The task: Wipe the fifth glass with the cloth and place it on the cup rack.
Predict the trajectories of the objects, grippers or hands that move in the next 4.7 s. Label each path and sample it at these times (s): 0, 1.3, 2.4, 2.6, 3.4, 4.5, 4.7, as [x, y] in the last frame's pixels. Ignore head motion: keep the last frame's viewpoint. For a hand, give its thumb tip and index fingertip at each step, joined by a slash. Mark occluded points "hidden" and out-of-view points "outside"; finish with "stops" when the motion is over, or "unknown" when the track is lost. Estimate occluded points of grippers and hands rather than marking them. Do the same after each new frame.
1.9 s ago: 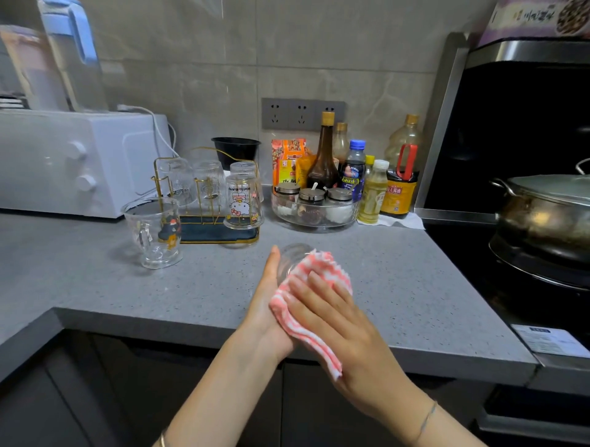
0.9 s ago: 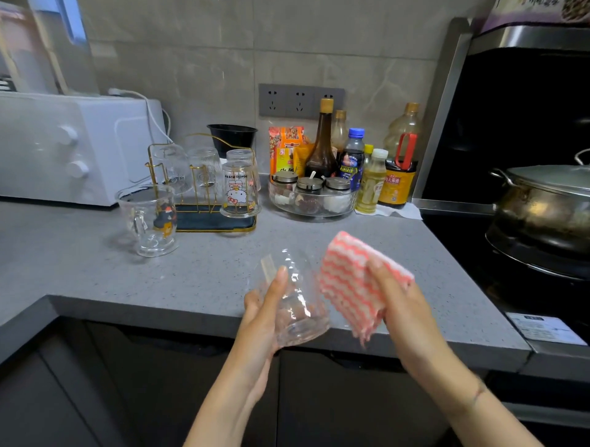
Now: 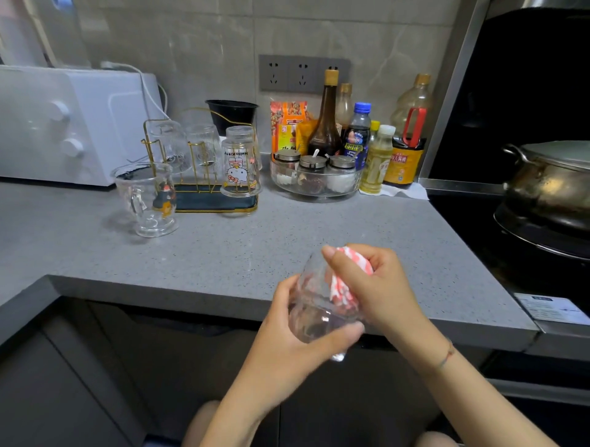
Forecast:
pink and white striped cloth: [348, 275] [358, 247] [356, 249] [357, 240] [352, 228] [324, 217] [323, 215]
clear curvy handleless glass: [321, 302] [324, 267] [322, 267] [326, 266] [317, 250] [294, 242] [295, 242]
left hand: [361, 337]/[323, 275] [327, 271]/[351, 262] [320, 261]/[338, 263] [363, 305]/[307, 236] [357, 284]/[305, 217] [324, 260]/[295, 217] [290, 230]/[315, 236]
right hand: [321, 249]/[341, 284] [349, 214]/[341, 251] [340, 213]/[348, 250] [342, 212]/[352, 245] [338, 193]/[349, 227] [311, 191]/[315, 222] [306, 188]/[321, 227]

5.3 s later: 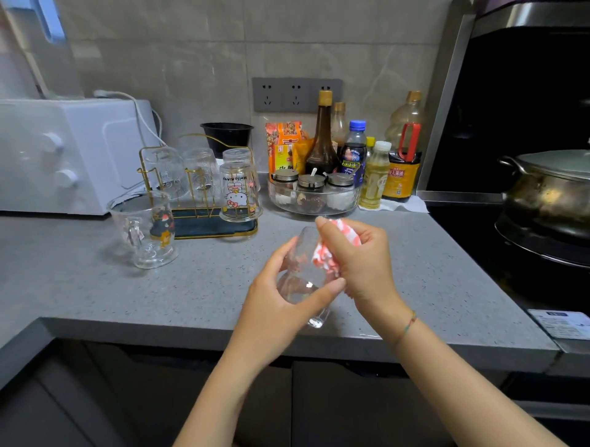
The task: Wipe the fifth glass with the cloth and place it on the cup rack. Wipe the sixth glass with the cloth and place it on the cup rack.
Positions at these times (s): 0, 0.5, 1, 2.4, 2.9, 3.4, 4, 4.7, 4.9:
pink and white striped cloth: [332, 246] [322, 220] [296, 261] [296, 261] [296, 261] [296, 261] [296, 261] [341, 250] [372, 252]
clear curvy handleless glass: [307, 274] [264, 248] [247, 239] [188, 146] [186, 177] [191, 191] stops
printed glass mug with handle: [147, 230] [147, 230] [147, 230] [150, 238] [153, 240] [154, 241] [154, 238] [256, 262] [291, 266]
left hand: [348, 287]/[316, 235] [252, 225]/[289, 243] [250, 223]/[261, 231] [162, 185]/[163, 188] [159, 189]/[161, 186] [162, 188]/[161, 184] [178, 206]/[163, 186] [291, 239]/[289, 204] [326, 248]/[323, 212]
right hand: [318, 219]/[324, 251] [331, 184]/[308, 204] [297, 231]/[301, 226] [183, 133]/[198, 111] [178, 172]/[188, 148] [178, 180]/[190, 163] [222, 162]/[224, 141] [340, 228]/[333, 242] [371, 223]/[356, 243]

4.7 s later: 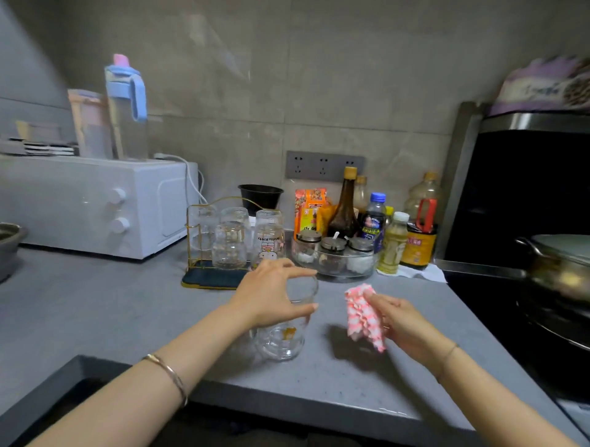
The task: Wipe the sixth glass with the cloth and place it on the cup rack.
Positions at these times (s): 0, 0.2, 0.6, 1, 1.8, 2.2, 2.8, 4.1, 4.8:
pink and white striped cloth: [364, 316] [395, 322] [399, 329] [395, 372] [385, 398] [374, 398] [396, 398] [366, 329] [393, 303]
printed glass mug with handle: [283, 321] [315, 328] [325, 330] [334, 321] [334, 321] [334, 321] [334, 321] [323, 320] [332, 280]
left hand: [318, 302]/[318, 268] [351, 314]/[348, 278] [371, 304]/[356, 277] [371, 332]/[378, 347] [372, 369]/[380, 377] [351, 364]/[372, 369] [371, 371]/[390, 365] [346, 356]/[307, 309] [331, 278]/[340, 279]
right hand: [363, 294]/[355, 307] [393, 293]/[379, 312] [400, 299]/[379, 312] [404, 338]/[395, 343] [399, 353]/[392, 348] [398, 352]/[387, 336] [408, 331]/[407, 340] [369, 311]/[350, 311] [401, 286]/[375, 288]

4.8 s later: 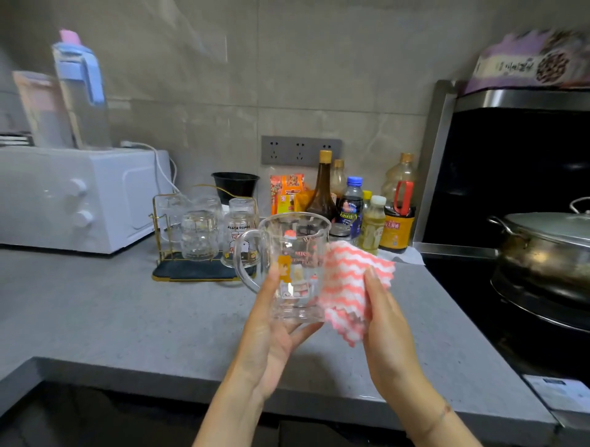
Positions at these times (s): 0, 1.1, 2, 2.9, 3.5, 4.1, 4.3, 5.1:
pink and white striped cloth: [352, 288] [312, 230] [319, 256] [332, 246] [333, 246] [315, 280] [337, 224] [331, 283]
printed glass mug with handle: [294, 267] [301, 273] [305, 268] [308, 266] [314, 266] [308, 252] [321, 272] [304, 247]
left hand: [289, 265]/[303, 265] [267, 256]/[317, 257] [274, 260]/[312, 261] [289, 254]/[314, 249] [293, 249]/[310, 235] [285, 239]/[330, 249] [311, 263]/[320, 240] [306, 249]/[321, 237]
right hand: [363, 270]/[337, 273] [320, 242]/[290, 209] [340, 266]/[303, 231] [351, 259]/[323, 213] [353, 264]/[333, 207] [334, 290]/[295, 261] [356, 236]/[340, 183] [332, 307]/[308, 265]

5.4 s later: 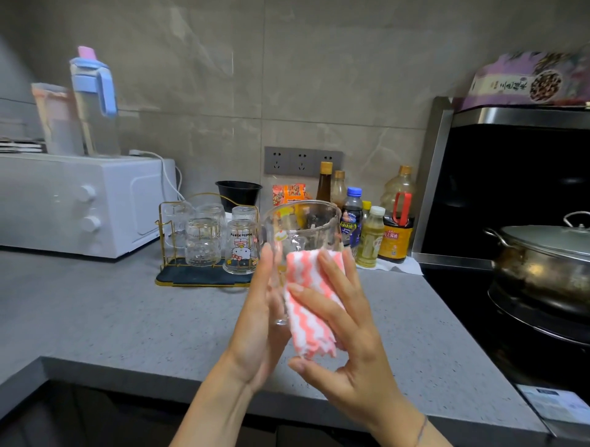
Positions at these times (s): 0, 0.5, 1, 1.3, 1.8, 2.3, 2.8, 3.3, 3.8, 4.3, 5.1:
pink and white striped cloth: [313, 300] [320, 243] [302, 297] [312, 248] [293, 314] [320, 268] [300, 313] [307, 257] [295, 295] [333, 230] [360, 265]
printed glass mug with handle: [300, 253] [310, 288] [302, 268] [306, 301] [292, 267] [306, 307] [293, 272] [294, 298] [291, 273] [306, 288] [305, 272]
left hand: [282, 247]/[328, 256] [301, 259]/[321, 250] [275, 249]/[331, 265] [276, 268]/[327, 267] [281, 266]/[320, 261] [285, 273]/[334, 282] [261, 263]/[322, 276] [297, 288]/[326, 282] [271, 263]/[323, 271] [281, 278]/[317, 277] [278, 263]/[309, 258]
right hand: [289, 337]/[294, 276] [329, 259]/[314, 214] [318, 313]/[284, 283] [330, 260]/[310, 215] [304, 333]/[281, 296] [329, 284]/[306, 249] [317, 327]/[299, 287] [315, 283]/[303, 239] [306, 313]/[297, 273] [338, 241]/[329, 208] [380, 280]/[366, 240]

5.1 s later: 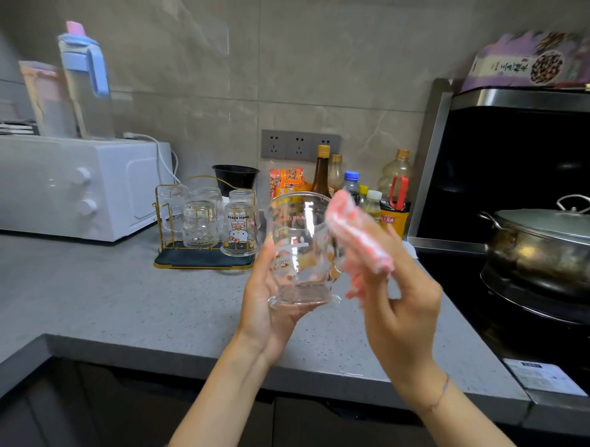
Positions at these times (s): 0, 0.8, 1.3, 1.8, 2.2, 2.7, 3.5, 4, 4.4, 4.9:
pink and white striped cloth: [355, 240] [325, 254] [327, 242] [324, 300] [320, 289] [321, 307] [325, 301] [327, 289] [330, 284] [327, 302]
printed glass mug with handle: [301, 250] [291, 252] [310, 294] [313, 315] [314, 297] [316, 308] [310, 301] [318, 292] [315, 289] [321, 302]
left hand: [275, 240]/[305, 236] [272, 229]/[299, 239] [306, 285]/[312, 266] [284, 265]/[313, 296] [267, 264]/[308, 286] [268, 272]/[283, 275] [274, 264]/[274, 266] [286, 268]/[282, 244] [263, 254]/[264, 253] [286, 280]/[289, 259]
right hand: [374, 253]/[361, 215] [338, 271]/[316, 238] [330, 206]/[324, 243] [330, 298]/[316, 292] [326, 307]/[312, 287] [310, 332]/[294, 301] [308, 337]/[301, 295] [324, 295]/[310, 273] [312, 308]/[313, 284] [346, 317]/[304, 289]

